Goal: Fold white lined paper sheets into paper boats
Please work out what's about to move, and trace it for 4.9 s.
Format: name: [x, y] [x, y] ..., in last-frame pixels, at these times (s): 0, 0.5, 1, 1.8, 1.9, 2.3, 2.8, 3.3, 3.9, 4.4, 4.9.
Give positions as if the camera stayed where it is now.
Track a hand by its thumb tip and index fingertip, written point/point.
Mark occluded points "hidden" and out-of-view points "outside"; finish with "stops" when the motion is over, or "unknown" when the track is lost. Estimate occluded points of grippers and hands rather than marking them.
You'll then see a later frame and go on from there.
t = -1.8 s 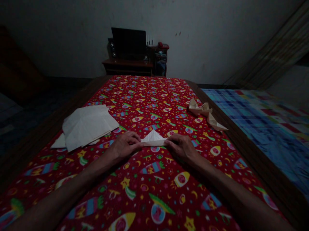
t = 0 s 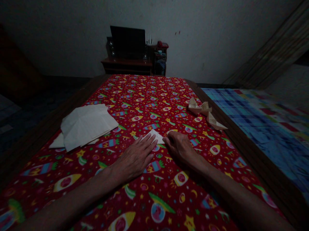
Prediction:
folded white paper: [154, 137] [154, 137] [154, 137] [150, 137] [150, 137] [149, 133] [146, 135] [149, 142] [151, 144] stops
left hand: [153, 155]/[158, 142] [154, 156]/[159, 143] [146, 153]/[153, 144] [135, 142]/[135, 143] [134, 141]/[136, 142] [138, 141]/[139, 134] [142, 140]/[142, 144] [143, 144]/[144, 146] [139, 143]/[148, 138] [141, 147]/[151, 139] [146, 149]/[147, 128]
right hand: [166, 138]/[170, 144] [168, 137]/[169, 140] [165, 151]/[158, 149] [157, 145]/[157, 145] [158, 145]/[158, 145] [160, 140]/[159, 140] [154, 144]/[154, 145] [157, 143]/[157, 144] [160, 143]/[155, 136] [161, 145]/[157, 143] [161, 143]/[153, 141]

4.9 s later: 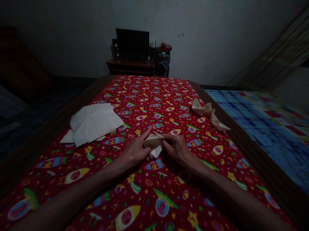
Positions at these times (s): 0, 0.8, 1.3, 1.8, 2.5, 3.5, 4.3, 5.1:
left hand: [150, 147]/[151, 127] [149, 153]/[148, 155] [147, 150]/[148, 150] [144, 146]/[142, 148] [145, 143]/[146, 138] [146, 149]/[155, 144] [141, 149]/[154, 144] [135, 144]/[142, 142]
right hand: [165, 142]/[157, 140] [163, 148]/[159, 146] [160, 149]/[159, 151] [160, 144]/[163, 148] [161, 145]/[164, 147] [166, 154]/[158, 150] [158, 162]/[151, 148] [160, 154]/[155, 152]

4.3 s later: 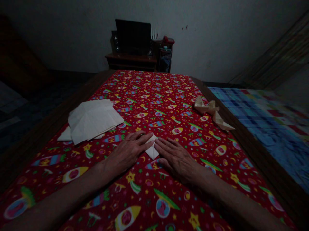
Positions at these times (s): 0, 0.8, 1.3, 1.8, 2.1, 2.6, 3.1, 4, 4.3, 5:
folded white paper: [153, 147] [151, 146] [154, 146] [158, 140] [152, 146] [152, 146] [153, 147] [150, 141] stops
left hand: [142, 148]/[155, 142] [135, 143]/[143, 140] [149, 138]/[146, 146] [152, 135]/[151, 127] [149, 141]/[152, 134] [151, 150]/[150, 147] [150, 148]/[150, 144] [147, 148]/[147, 148] [145, 148]/[143, 151] [144, 150]/[140, 151]
right hand: [159, 162]/[152, 147] [162, 154]/[156, 151] [160, 144]/[162, 154] [163, 134]/[160, 139] [160, 143]/[158, 138] [161, 152]/[155, 152] [163, 155]/[155, 151] [156, 142]/[155, 145] [155, 141]/[156, 145] [155, 140]/[158, 145]

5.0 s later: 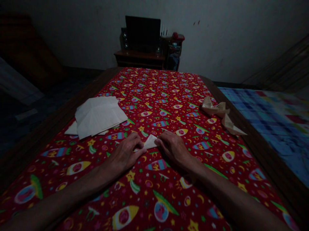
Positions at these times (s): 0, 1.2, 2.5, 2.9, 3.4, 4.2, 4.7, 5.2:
left hand: [145, 149]/[142, 150] [142, 143]/[147, 137] [145, 155]/[157, 147] [144, 155]/[156, 145] [142, 156]/[155, 146] [144, 140]/[144, 140] [145, 148]/[141, 148] [141, 142]/[140, 146]
right hand: [158, 140]/[161, 146] [156, 139]/[159, 141] [168, 130]/[165, 136] [165, 154]/[159, 147] [164, 151]/[164, 147] [160, 145]/[161, 143] [160, 142]/[163, 144] [161, 141]/[161, 142]

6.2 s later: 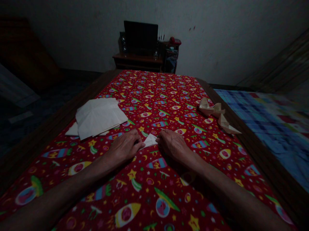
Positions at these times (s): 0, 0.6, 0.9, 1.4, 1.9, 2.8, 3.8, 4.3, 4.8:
left hand: [143, 143]/[140, 146] [141, 139]/[142, 140] [141, 139]/[141, 142] [143, 138]/[141, 140] [141, 137]/[139, 140] [143, 146]/[155, 140] [141, 147]/[155, 139] [138, 147]/[150, 140] [133, 140]/[137, 140]
right hand: [159, 140]/[161, 141] [163, 145]/[162, 146] [162, 145]/[162, 147] [160, 141]/[161, 144] [159, 140]/[162, 142] [161, 139]/[163, 142] [165, 150]/[158, 144] [165, 149]/[162, 146] [164, 148]/[161, 145]

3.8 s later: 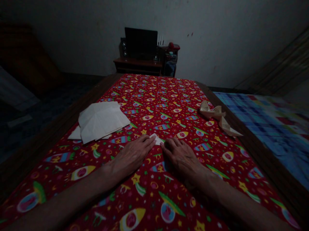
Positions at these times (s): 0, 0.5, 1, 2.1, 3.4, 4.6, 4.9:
folded white paper: [156, 139] [155, 140] [153, 139] [151, 142] [155, 145] [157, 146] [157, 147]
left hand: [144, 150]/[158, 142] [141, 151]/[152, 143] [135, 143]/[139, 143] [151, 146]/[156, 138] [147, 144]/[152, 142] [149, 161]/[163, 157] [148, 159]/[160, 163]
right hand: [168, 153]/[161, 147] [168, 152]/[165, 150] [166, 151]/[164, 148] [160, 147]/[154, 141] [163, 145]/[160, 144] [164, 153]/[157, 148] [164, 153]/[160, 151]

